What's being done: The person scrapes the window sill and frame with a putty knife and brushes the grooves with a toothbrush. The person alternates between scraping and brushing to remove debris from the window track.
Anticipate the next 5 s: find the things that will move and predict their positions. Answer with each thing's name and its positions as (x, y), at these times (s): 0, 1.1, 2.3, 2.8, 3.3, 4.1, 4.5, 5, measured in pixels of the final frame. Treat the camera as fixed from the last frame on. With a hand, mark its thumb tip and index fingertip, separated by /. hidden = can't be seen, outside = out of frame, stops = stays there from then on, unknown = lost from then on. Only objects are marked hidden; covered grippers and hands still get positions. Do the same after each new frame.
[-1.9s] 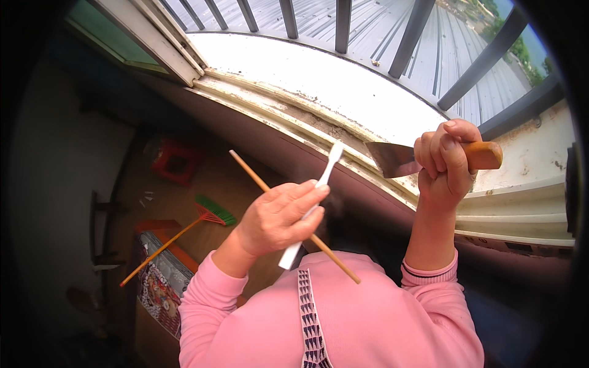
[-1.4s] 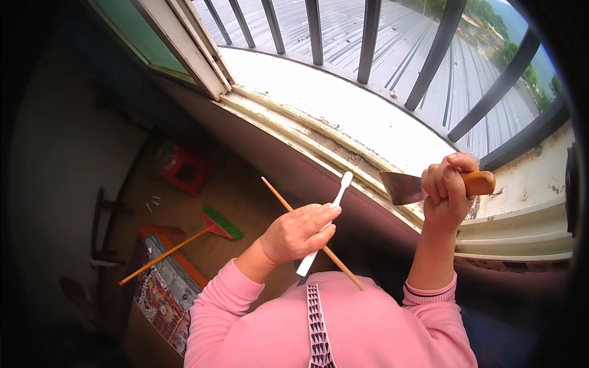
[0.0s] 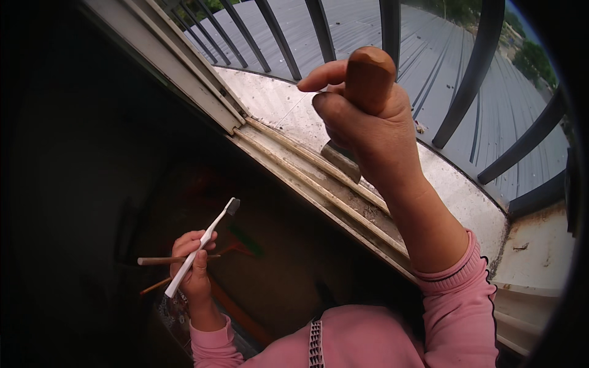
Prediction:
putty knife with wooden handle: (354, 124) (454, 256) (485, 347) (490, 348) (485, 340) (483, 345) (473, 347) (454, 319)
white toothbrush: (202, 246) (299, 194) (364, 230) (445, 296) (435, 284) (336, 242) (292, 264) (263, 278)
wooden chopstick: (179, 259) (298, 190) (369, 209) (456, 282) (444, 267) (305, 233) (270, 265) (242, 277)
left hand: (204, 245)/(200, 236) (299, 182)/(294, 180) (384, 243)/(383, 240) (452, 304)/(455, 299) (442, 286)/(442, 286) (328, 240)/(337, 238) (280, 259)/(286, 257) (250, 274)/(253, 274)
right hand: (323, 105)/(311, 90) (471, 258)/(474, 250) unknown

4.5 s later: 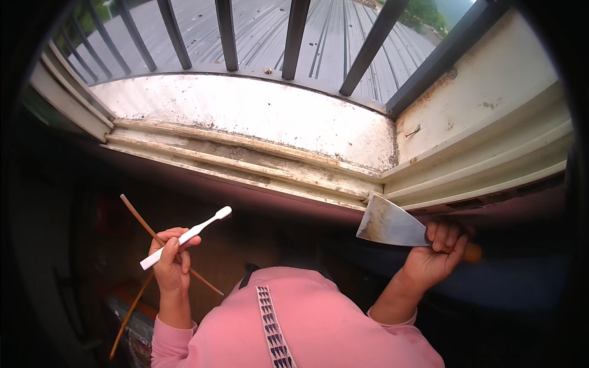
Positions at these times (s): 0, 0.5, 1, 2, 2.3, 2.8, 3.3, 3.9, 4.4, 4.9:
putty knife with wooden handle: (419, 235) (380, 221) (401, 222) (261, 161) (288, 162) (298, 163) (286, 166) (247, 176) (249, 175) (217, 169)
white toothbrush: (186, 237) (171, 267) (154, 275) (150, 279) (151, 273) (155, 264) (155, 264) (157, 266) (156, 270) (155, 279)
wooden chopstick: (168, 247) (153, 275) (144, 287) (139, 289) (140, 283) (143, 275) (143, 274) (143, 275) (147, 280) (148, 291)
left hand: (173, 238)/(178, 233) (159, 268)/(161, 267) (145, 276)/(147, 274) (139, 281)/(141, 276) (140, 275)/(142, 271) (143, 265)/(147, 262) (144, 265)/(147, 261) (145, 266)/(147, 263) (147, 271)/(148, 267) (148, 281)/(149, 277)
right hand: (467, 237)/(469, 227) (428, 223)/(427, 220) (443, 221)/(444, 217) (217, 145)/(214, 135) (246, 145)/(247, 147) (254, 146)/(256, 148) (245, 157)/(242, 143) (211, 171)/(212, 164) (212, 171)/(209, 157) (175, 176)/(171, 167)

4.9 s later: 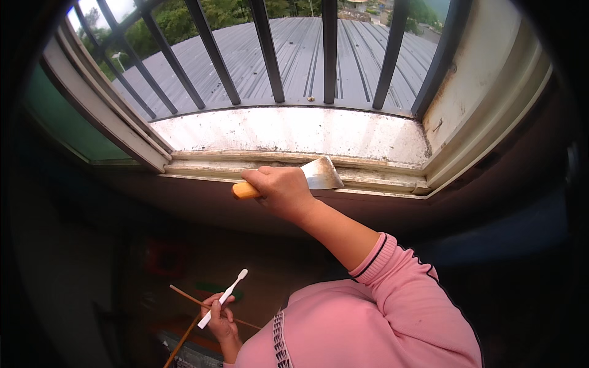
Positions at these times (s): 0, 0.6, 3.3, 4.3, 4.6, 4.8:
putty knife with wooden handle: (290, 180) (316, 182) (192, 131) (218, 99) (292, 94) (334, 122)
white toothbrush: (223, 298) (229, 298) (242, 332) (183, 267) (175, 177) (164, 172)
wooden chopstick: (214, 310) (218, 308) (241, 346) (168, 289) (162, 170) (149, 165)
left hand: (215, 300)/(216, 297) (220, 299)/(220, 296) (237, 337)/(237, 335) (176, 277)/(178, 271) (176, 164)/(178, 170) (165, 154)/(168, 162)
right hand: (251, 191)/(248, 182) (277, 189)/(273, 174) (170, 115)/(166, 111) (195, 86)/(184, 83) (299, 48)/(284, 39) (342, 87)/(330, 77)

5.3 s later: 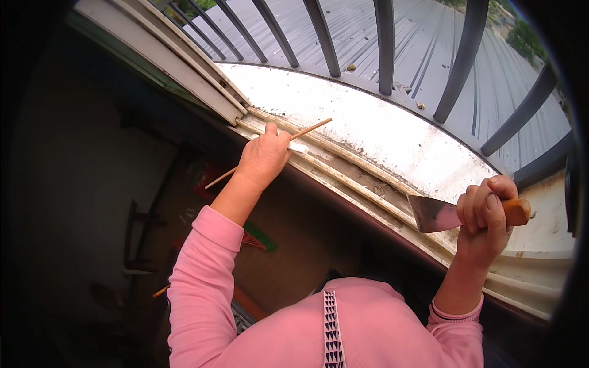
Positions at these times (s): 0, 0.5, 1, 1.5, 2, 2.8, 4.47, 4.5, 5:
putty knife with wooden handle: (464, 214) (483, 216) (503, 232) (509, 234) (503, 225) (504, 226) (321, 175) (321, 170) (349, 153)
white toothbrush: (279, 143) (356, 184) (314, 188) (389, 236) (400, 214) (365, 196) (237, 287) (238, 287) (236, 280)
wooden chopstick: (269, 153) (348, 193) (304, 173) (371, 224) (373, 193) (333, 183) (230, 300) (231, 301) (228, 296)
left hand: (285, 145)/(280, 145) (365, 186)/(360, 192) (323, 186)/(326, 180) (384, 243)/(390, 236) (397, 209)/(396, 202) (356, 179)/(351, 179) (222, 288)/(224, 287) (223, 288)/(224, 288) (221, 282)/(222, 281)
right hand: (491, 201)/(489, 179) (518, 207)/(519, 181) (535, 225)/(542, 193) (541, 236)/(552, 211) (536, 227)/(544, 197) (538, 225)/(544, 195) (309, 174)/(292, 173) (309, 169)/(293, 167) (326, 131)/(312, 126)

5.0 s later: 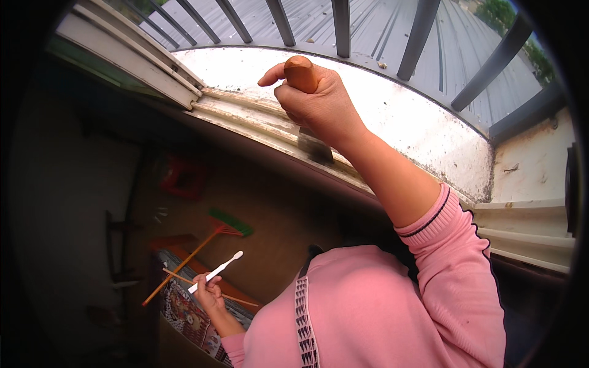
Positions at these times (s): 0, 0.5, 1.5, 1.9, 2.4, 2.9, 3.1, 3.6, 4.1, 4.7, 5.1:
putty knife with wooden handle: (308, 112) (319, 108) (299, 122) (314, 110) (322, 104) (318, 103) (322, 110) (326, 101) (309, 94) (314, 113) (345, 88)
white toothbrush: (215, 272) (217, 269) (224, 267) (226, 266) (231, 256) (229, 263) (232, 263) (240, 258) (244, 257) (250, 254) (251, 261)
wooden chopstick: (211, 290) (210, 287) (215, 284) (215, 281) (217, 271) (215, 276) (218, 276) (225, 269) (228, 267) (235, 266) (242, 274)
left hand: (201, 276)/(202, 276) (202, 273)/(204, 273) (209, 269)/(210, 270) (212, 267)/(212, 267) (216, 256)/(216, 257) (215, 264)/(215, 264) (218, 264)/(218, 264) (225, 257)/(226, 258) (230, 256)/(230, 257) (238, 253)/(239, 255) (242, 261)/(244, 262)
right hand: (281, 92)/(265, 88) (300, 73)/(291, 64) (277, 84)/(263, 73) (288, 86)/(275, 83) (305, 72)/(295, 64) (290, 78)/(271, 71) (303, 80)/(291, 72) (301, 71)/(286, 62) (286, 86)/(273, 81) (301, 79)/(291, 74) (332, 54)/(327, 49)

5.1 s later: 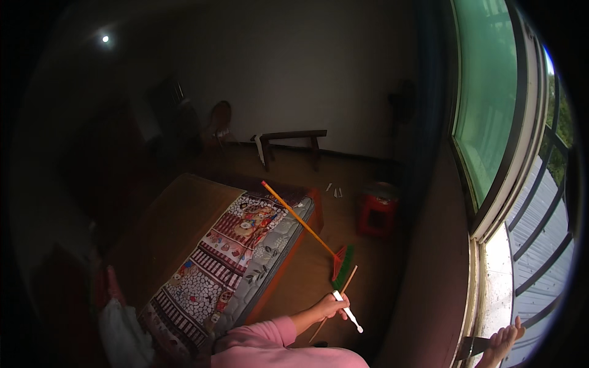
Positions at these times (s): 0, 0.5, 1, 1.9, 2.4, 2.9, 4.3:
putty knife with wooden handle: (491, 343) (488, 357) outside (493, 336) (447, 331) (499, 319) (497, 332)
white toothbrush: (348, 311) (338, 307) (322, 295) (332, 295) (341, 298) (335, 299) (346, 308)
wooden chopstick: (334, 304) (325, 299) (308, 285) (321, 283) (328, 285) (323, 288) (339, 297)
left hand: (348, 303)/(346, 305) (334, 296)/(333, 296) (319, 284)/(318, 284) (330, 284)/(329, 284) (338, 286)/(337, 286) (333, 288)/(331, 288) (348, 298)/(346, 297)

